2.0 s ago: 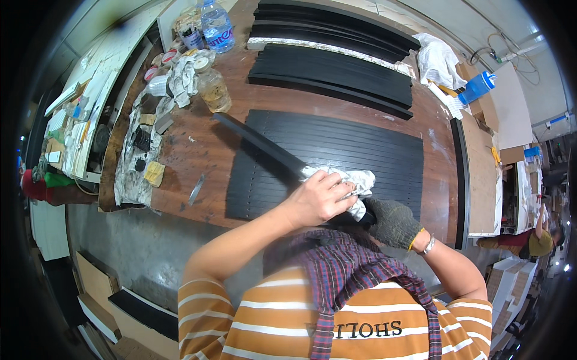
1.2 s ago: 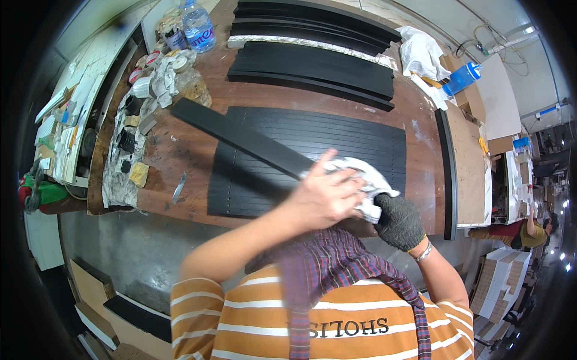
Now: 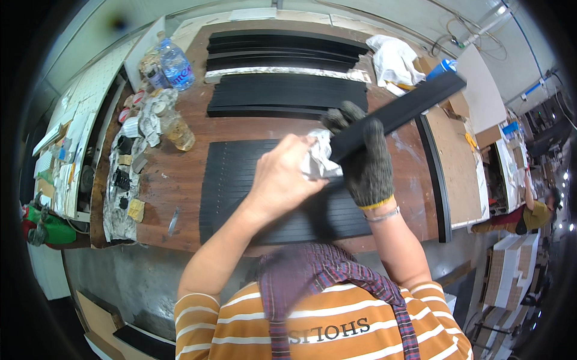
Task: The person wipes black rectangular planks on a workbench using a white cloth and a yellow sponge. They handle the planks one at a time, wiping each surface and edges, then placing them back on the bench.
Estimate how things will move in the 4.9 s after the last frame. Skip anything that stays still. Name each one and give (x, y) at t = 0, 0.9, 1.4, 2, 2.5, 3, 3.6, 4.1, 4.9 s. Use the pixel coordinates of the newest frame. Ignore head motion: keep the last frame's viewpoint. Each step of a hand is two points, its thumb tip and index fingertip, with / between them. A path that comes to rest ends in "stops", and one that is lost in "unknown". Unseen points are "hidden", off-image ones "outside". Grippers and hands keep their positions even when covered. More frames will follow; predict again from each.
stained white cloth: (320, 155) (311, 203) (254, 178) (256, 173) (246, 168) (258, 136) (205, 128) (310, 129) (266, 179)
long black plank: (388, 119) (389, 125) (291, 127) (289, 117) stops
long black plank: hidden hidden hidden (291, 147) (301, 139) (320, 185) (307, 188) (300, 103) (365, 162)
left hand: (319, 178)/(312, 141) (305, 216)/(296, 201) (255, 202)/(244, 187) (255, 205)/(245, 191) (249, 195)/(236, 179) (243, 149)/(246, 138) (199, 130)/(201, 125) (318, 110)/(322, 101) (254, 179)/(255, 171)
right hand: (359, 129)/(347, 121) (374, 118)/(368, 117) (314, 134)/(315, 123) (312, 141)/(318, 138) (316, 134)/(322, 129) (346, 214)/(357, 194) (347, 239)/(361, 224) (379, 112)/(380, 102) (448, 99)/(423, 96)

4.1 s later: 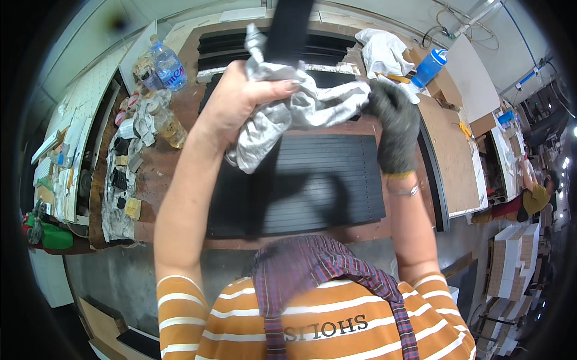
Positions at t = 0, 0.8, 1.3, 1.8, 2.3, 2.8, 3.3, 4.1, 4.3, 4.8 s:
stained white cloth: (284, 106) (244, 155) (295, 204) (265, 186) (225, 135) (215, 164) (159, 159) stops
yellow sponge: (133, 208) (133, 208) (133, 208) (133, 208) (133, 208) (133, 208) (133, 208) (139, 186) (179, 181) (182, 169)
long black plank: (281, 90) (350, 145) (359, 155) (386, 97) (297, 191) (300, 213) (296, 214) (289, 213) (293, 210) (292, 208)
left hand: (297, 94)/(302, 86) (243, 168)/(244, 161) (287, 218)/(289, 202) (262, 192)/(255, 177) (220, 151)/(221, 137) (224, 170)/(222, 159) (170, 166)/(160, 157) (152, 199)/(136, 187) (190, 202)/(174, 174) (188, 190)/(175, 163)
right hand: (359, 94)/(362, 86) (431, 80)/(407, 79) (438, 87)/(427, 91) (370, 117)/(378, 106) (335, 224)/(340, 209) (341, 236)/(343, 222) (341, 243)/(344, 225) (338, 237)/(344, 220) (336, 239)/(344, 222) (339, 242)/(345, 225)

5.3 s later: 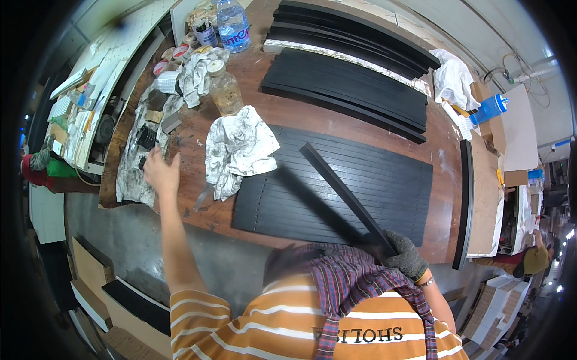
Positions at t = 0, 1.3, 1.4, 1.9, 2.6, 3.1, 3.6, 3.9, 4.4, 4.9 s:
stained white cloth: (239, 148) (334, 114) (394, 100) (311, 201) (285, 169) (282, 172) (266, 167) (357, 125) (419, 151) (254, 115)
long black plank: (353, 202) (384, 187) (403, 169) (464, 156) (348, 122) (346, 113) stops
long black plank: hidden hidden hidden hidden hidden (346, 146) (361, 140) (448, 144) (472, 238) (429, 181)
left hand: (179, 155)/(160, 145) (285, 84)/(292, 67) (357, 102)/(361, 82) (285, 210)/(299, 205) (273, 200)/(283, 190) (271, 201)/(282, 192) (254, 176)/(256, 156) (345, 134)/(348, 114) (393, 156)/(404, 154) (231, 124)/(243, 106)
right hand: (380, 261)/(381, 238) (390, 227)/(380, 225) (396, 204)/(391, 192) (494, 132)/(467, 125) (355, 130)/(357, 120) (370, 149)/(371, 148) (381, 139)/(386, 138) (466, 191)/(466, 182) (454, 256)/(446, 259) (412, 219)/(428, 209)

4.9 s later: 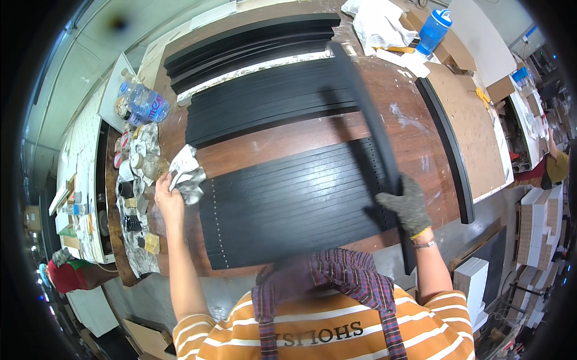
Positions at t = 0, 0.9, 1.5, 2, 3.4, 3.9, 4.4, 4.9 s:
stained white cloth: (188, 174) (273, 135) (295, 208) (359, 152) (251, 217) (252, 225) stops
long black plank: (383, 148) (285, 130) (342, 169) (364, 122) (397, 150) (281, 115) (262, 132) (272, 130)
left hand: (175, 191)/(177, 171) (296, 146)/(288, 119) (298, 243)/(293, 228) (325, 188)/(324, 145) (246, 219)/(246, 212) (247, 226)/(234, 218) (251, 231)/(238, 221) (245, 227)/(233, 216)
right hand: (378, 200)/(398, 178) (303, 213)/(320, 183) (424, 59)/(382, 56) (411, 66)/(380, 73) (462, 115)/(444, 91) (294, 128)/(291, 108) (263, 136)/(265, 129) (307, 144)/(316, 137)

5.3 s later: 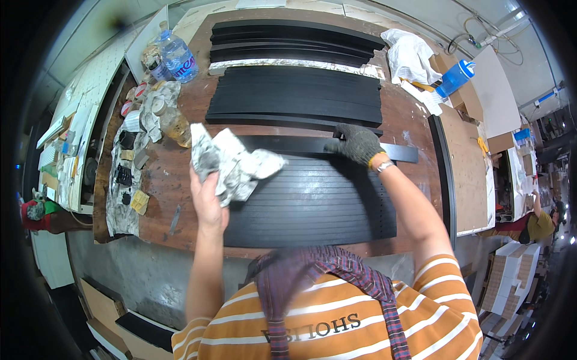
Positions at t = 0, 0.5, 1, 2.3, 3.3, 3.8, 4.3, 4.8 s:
stained white cloth: (230, 164) (213, 130) (209, 120) (224, 177) (264, 214) (330, 201) (310, 153) (199, 196)
long black plank: (316, 146) (320, 193) (317, 195) (381, 174) (383, 178) (384, 145) (307, 176) (302, 144)
left hand: (221, 172)/(212, 149) (211, 141)/(214, 127) (214, 136)/(216, 125) (231, 191)/(234, 170) (270, 226)/(268, 199) (338, 227)/(341, 209) (309, 183)/(310, 156) (205, 198)/(197, 190)
right hand: (331, 149)/(338, 136) (356, 226)/(364, 205) (351, 239)/(362, 219) (478, 118)/(455, 113) (432, 130)/(413, 129) (411, 114)/(387, 111) (327, 203)/(321, 194) (312, 156)/(322, 148)

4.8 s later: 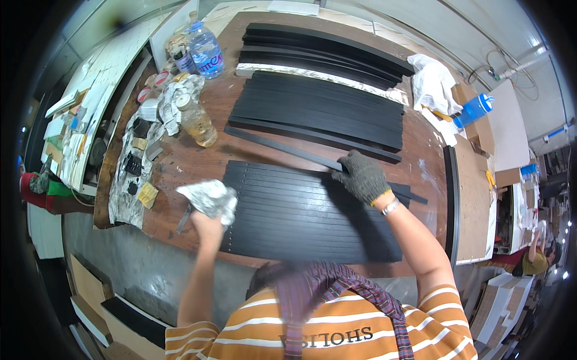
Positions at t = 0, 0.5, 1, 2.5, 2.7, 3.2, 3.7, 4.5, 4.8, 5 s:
stained white cloth: (212, 199) (223, 207) (281, 130) (351, 208) (264, 132) (374, 167) (273, 250) (278, 210) (346, 218) (341, 218)
long black plank: (325, 162) (313, 139) (319, 140) stops
long black plank: hidden (315, 176) (317, 173) (323, 200) (335, 216) (362, 161) (403, 216) (404, 224) (395, 225) (394, 229)
left hand: (218, 201)/(211, 192) (235, 210)/(223, 199) (276, 145)/(270, 131) (331, 223)/(353, 217) (259, 163)/(275, 150) (372, 174)/(381, 157) (267, 255)/(270, 246) (282, 221)/(283, 208) (338, 245)/(345, 216) (327, 234)/(337, 208)
right hand: (333, 175)/(343, 168) (333, 153)/(335, 146) (345, 174)/(347, 173) (355, 251)/(368, 232) (360, 266)/(375, 245) (390, 201)/(403, 176) (499, 172)/(481, 164) (482, 180)/(465, 176) (466, 172)/(448, 172) (464, 176)/(449, 175)

